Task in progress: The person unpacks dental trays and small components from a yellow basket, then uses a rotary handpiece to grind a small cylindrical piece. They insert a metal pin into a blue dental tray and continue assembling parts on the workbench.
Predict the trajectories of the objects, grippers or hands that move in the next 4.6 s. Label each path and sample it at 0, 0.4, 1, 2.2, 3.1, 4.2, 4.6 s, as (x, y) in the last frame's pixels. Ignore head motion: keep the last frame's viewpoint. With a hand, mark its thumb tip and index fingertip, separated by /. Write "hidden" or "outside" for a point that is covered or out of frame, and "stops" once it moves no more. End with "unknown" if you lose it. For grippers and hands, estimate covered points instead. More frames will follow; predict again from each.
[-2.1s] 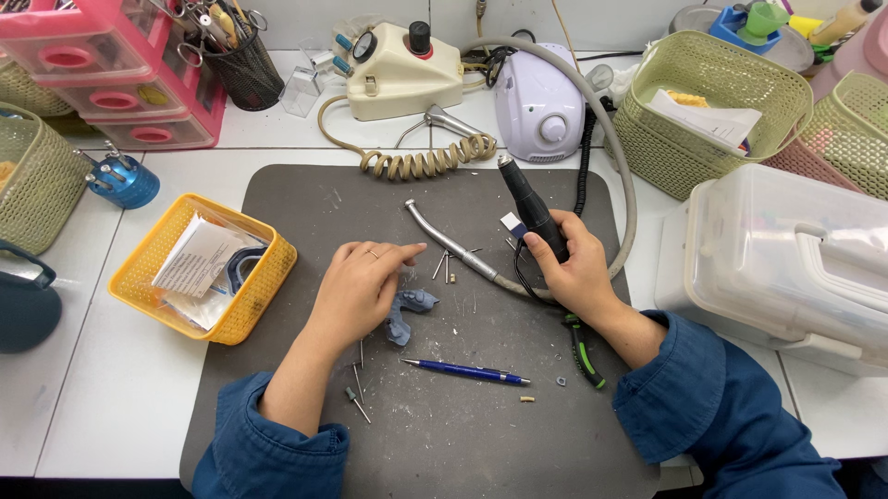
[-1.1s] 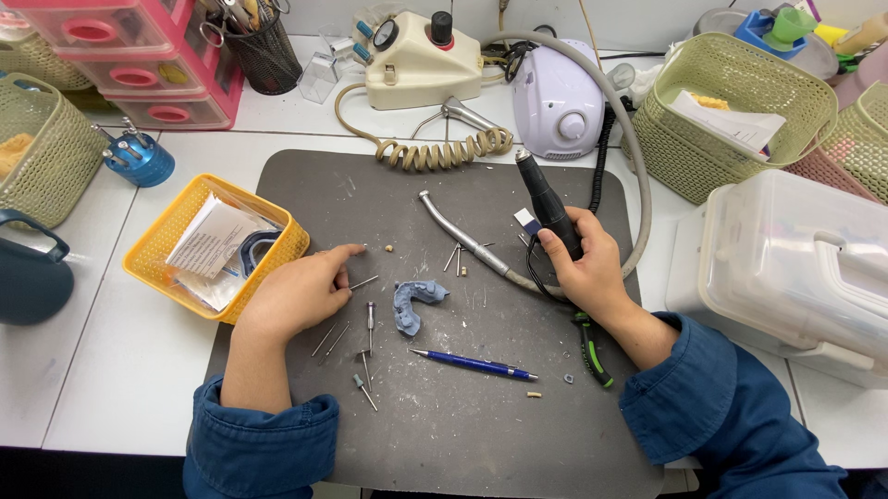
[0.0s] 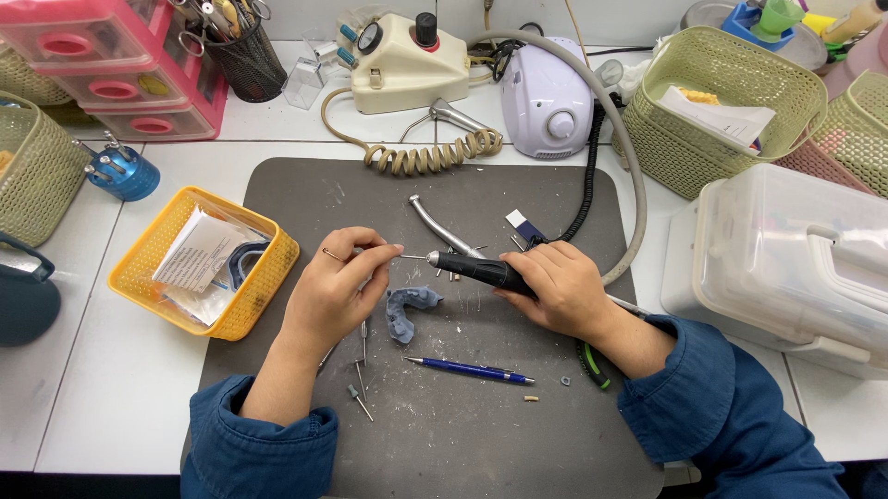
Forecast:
black rotary handpiece: (497, 273) (497, 275) (498, 277) (501, 279) (474, 332) (555, 245) (549, 231)
grinding bur with light blue tip: (411, 256) (413, 258) (413, 261) (416, 247) (391, 297) (560, 164) (599, 141)
left hand: (386, 266)/(394, 250) (387, 267)/(398, 250) (391, 267)/(402, 255) (469, 323)/(463, 269) (474, 361)/(486, 316) (399, 257)/(397, 232) (373, 249)/(382, 235)
right hand: (496, 292)/(505, 256) (496, 293)/(505, 256) (499, 295)/(506, 258) (495, 301)/(510, 260) (495, 359)/(472, 341) (536, 274)/(557, 238) (559, 264)/(548, 191)

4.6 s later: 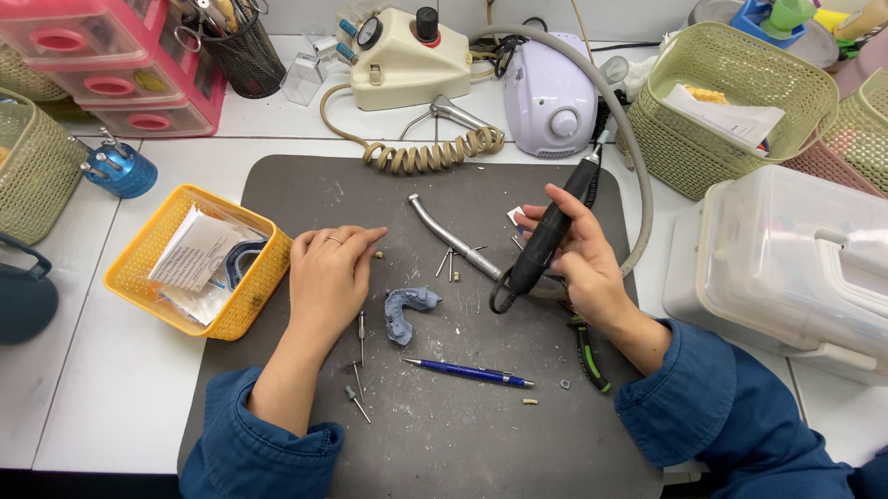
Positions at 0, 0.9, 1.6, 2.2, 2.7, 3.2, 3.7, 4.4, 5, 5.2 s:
black rotary handpiece: (551, 231) (565, 296) (575, 288) (587, 280) (599, 267) (596, 267) (594, 252) (586, 292) stops
grinding bur with light blue tip: (602, 140) (602, 205) (615, 187) (592, 173) (605, 162) (602, 162) (596, 155) (605, 204) (597, 210) (593, 209)
left hand: (372, 248)/(382, 234) (375, 259)/(378, 257) (374, 259)/(377, 257) (373, 258)/(377, 255) (373, 257)/(379, 255) (372, 257)/(371, 255) (368, 228)/(358, 223) (295, 345)/(292, 340) (293, 345)/(292, 338) (299, 344)/(299, 340)
right hand: (561, 265)/(549, 191) (527, 299)/(561, 273) (541, 287)/(577, 259) (551, 274)/(581, 234) (568, 252)/(594, 217) (566, 250)/(590, 216) (560, 237)/(583, 210) (559, 277)/(581, 257) (557, 286)/(581, 263) (553, 289)/(577, 261)

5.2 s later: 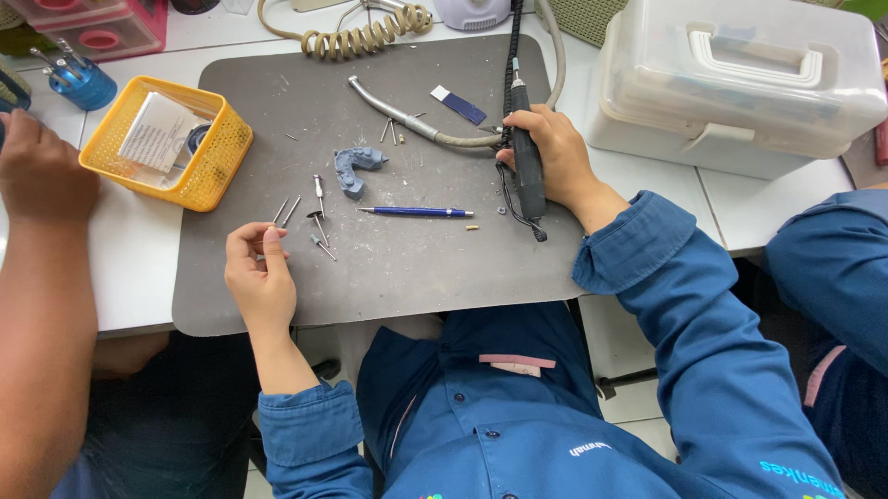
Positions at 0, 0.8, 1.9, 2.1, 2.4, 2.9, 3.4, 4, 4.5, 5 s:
black rotary handpiece: (526, 155) (521, 153) (519, 151) (535, 146) (515, 166) (510, 170) (509, 180) (504, 183) stops
grinding bur with light blue tip: (516, 65) (511, 65) (460, 90) (445, 105) (422, 137) (419, 142) (419, 159) (417, 168) stops
small beige tooth crown: hidden hidden (402, 155) (405, 164) (406, 177) (394, 177) (406, 185) (417, 194) stops
left hand: (271, 229)/(271, 228) (276, 233)/(272, 230) (404, 169)/(400, 148) (404, 177)/(400, 160) (406, 186)/(400, 172) (387, 179)/(389, 170) (399, 188)/(397, 169) (408, 195)/(404, 166) stops
right hand: (496, 155)/(510, 118) (495, 155)/(506, 119) (466, 150)/(483, 111) (479, 142)/(486, 109) (462, 165)/(462, 138) (457, 165)/(458, 144) (459, 184)/(455, 153) (456, 193)/(453, 161) stops

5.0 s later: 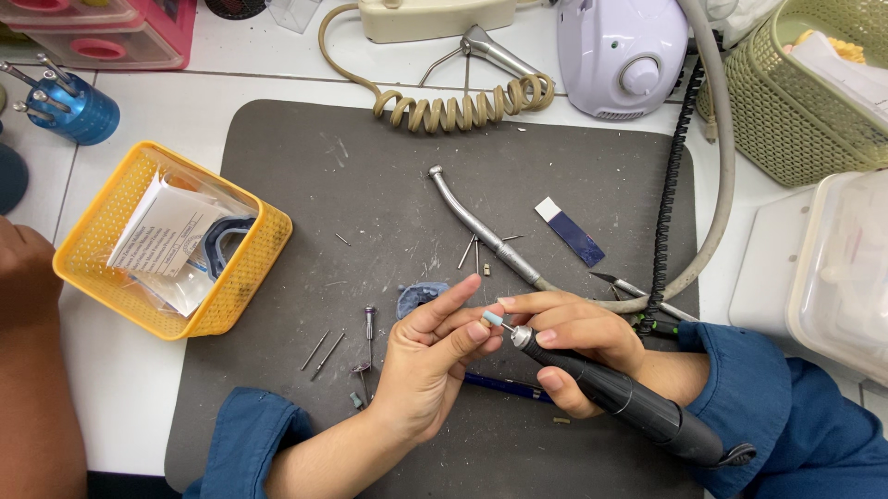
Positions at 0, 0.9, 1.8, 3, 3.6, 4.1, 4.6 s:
black rotary handpiece: (620, 395) (619, 397) (619, 399) (621, 400) (629, 377) (561, 359) (544, 356)
grinding bur with light blue tip: (497, 320) (497, 325) (497, 329) (499, 331) (514, 291) (491, 250) (471, 269)
small beige tooth crown: (484, 323) hidden hidden hidden (419, 272) hidden hidden
left hand: (476, 328)/(477, 282) (476, 328)/(478, 285) (477, 330)/(479, 284) (477, 331)/(481, 293) (418, 285)/(416, 251) (356, 231)/(345, 192) (377, 233)/(360, 187)
right hand: (544, 371)/(549, 333) (546, 374)/(551, 335) (549, 378)/(553, 339) (549, 380)/(554, 342) (558, 345)/(569, 304) (502, 299)/(507, 288) (518, 302)/(483, 302)

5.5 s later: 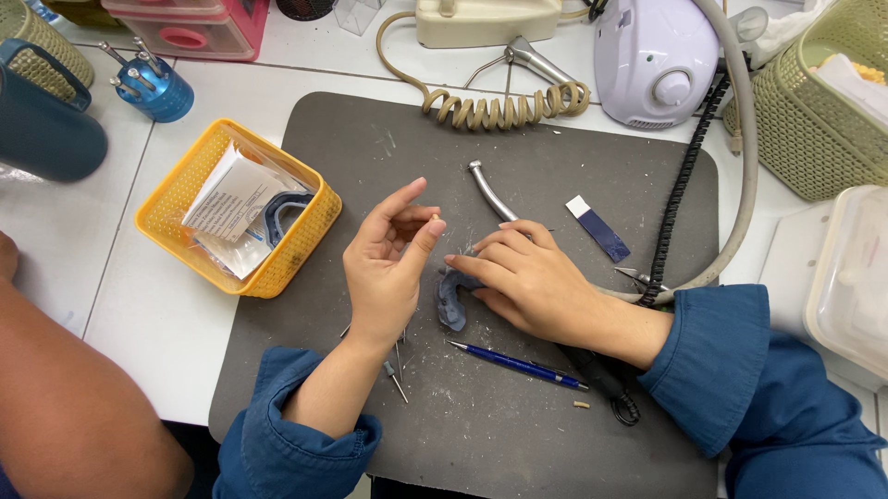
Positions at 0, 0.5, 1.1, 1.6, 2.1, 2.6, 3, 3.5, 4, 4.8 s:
small beige tooth crown: (436, 218) (431, 218) (466, 239) (494, 256) (511, 237) hidden hidden hidden hidden hidden
blue dental arch model: (452, 287) (478, 241) (460, 298) (464, 282) stops
yellow plastic basket: (239, 209) (239, 209) (239, 209) (239, 209) (273, 200) (464, 191) (487, 218) (477, 244) (470, 255) (469, 249)
folded white paper slip: (230, 195) (230, 195) (230, 195) (230, 195) (266, 187) (479, 174) (502, 187) (485, 219) (396, 261) (447, 246)
blue dental arch model: (280, 209) (280, 209) (280, 209) (280, 209) (308, 199) (465, 232) (485, 253) (479, 273) (476, 282) (482, 281)
clear zip bag with sachet: (240, 251) (240, 251) (240, 251) (240, 251) (260, 246) (424, 199) (441, 207) (431, 236) (480, 237) (490, 239)
left hand: (437, 227)/(420, 183) (433, 226)/(421, 189) (478, 260)/(469, 191) (437, 229)/(404, 176) (341, 221)/(342, 170) (486, 303)/(514, 284) (480, 333)/(500, 326) (420, 285)/(419, 277) (404, 276)/(361, 266) (458, 287)/(449, 253)
right hand: (479, 297)/(448, 262) (494, 269)/(488, 226) (487, 286)/(484, 240) (498, 266)/(501, 249) (510, 250)/(508, 232) (542, 240)/(538, 229) (544, 250)/(540, 242) (532, 283)/(528, 273) (522, 299)/(523, 285) (516, 305)/(521, 290)

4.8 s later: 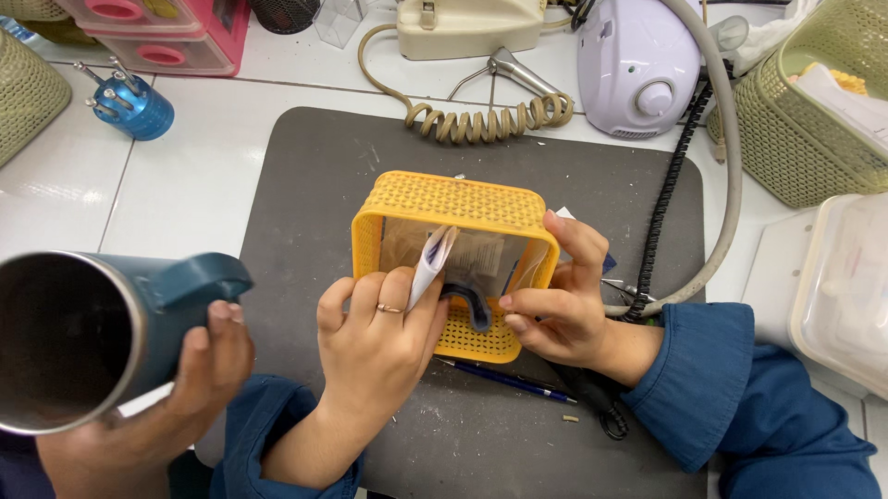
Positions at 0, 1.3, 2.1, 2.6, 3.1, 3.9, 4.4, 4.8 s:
yellow plastic basket: (454, 266) (479, 261) (512, 189) (512, 203) (500, 229) (455, 266) (431, 261) (431, 255)
folded white paper slip: (431, 263) (266, 307) (195, 194) (339, 176) (317, 177) stops
blue dental arch model: (468, 298) (298, 381) (194, 246) (341, 215) (337, 213) (337, 213) hidden hidden
clear zip bag with sachet: (475, 255) (471, 250) (500, 195) (498, 205) (490, 220) (471, 275) (415, 262) (280, 288)
left hand: (446, 301)/(435, 268) (316, 373)/(315, 336) (212, 246)/(225, 225) (357, 215)/(352, 196) (286, 167)/(225, 133) (99, 142)/(119, 167) (100, 127)/(117, 154) (146, 137)/(152, 165)
right hand: (504, 318)/(508, 303) (548, 300)/(543, 288) (587, 233)/(578, 226) (579, 250)/(574, 243) (560, 278)/(556, 269) (502, 327)/(506, 311) (495, 314)/(502, 296) (494, 294)/(508, 277)

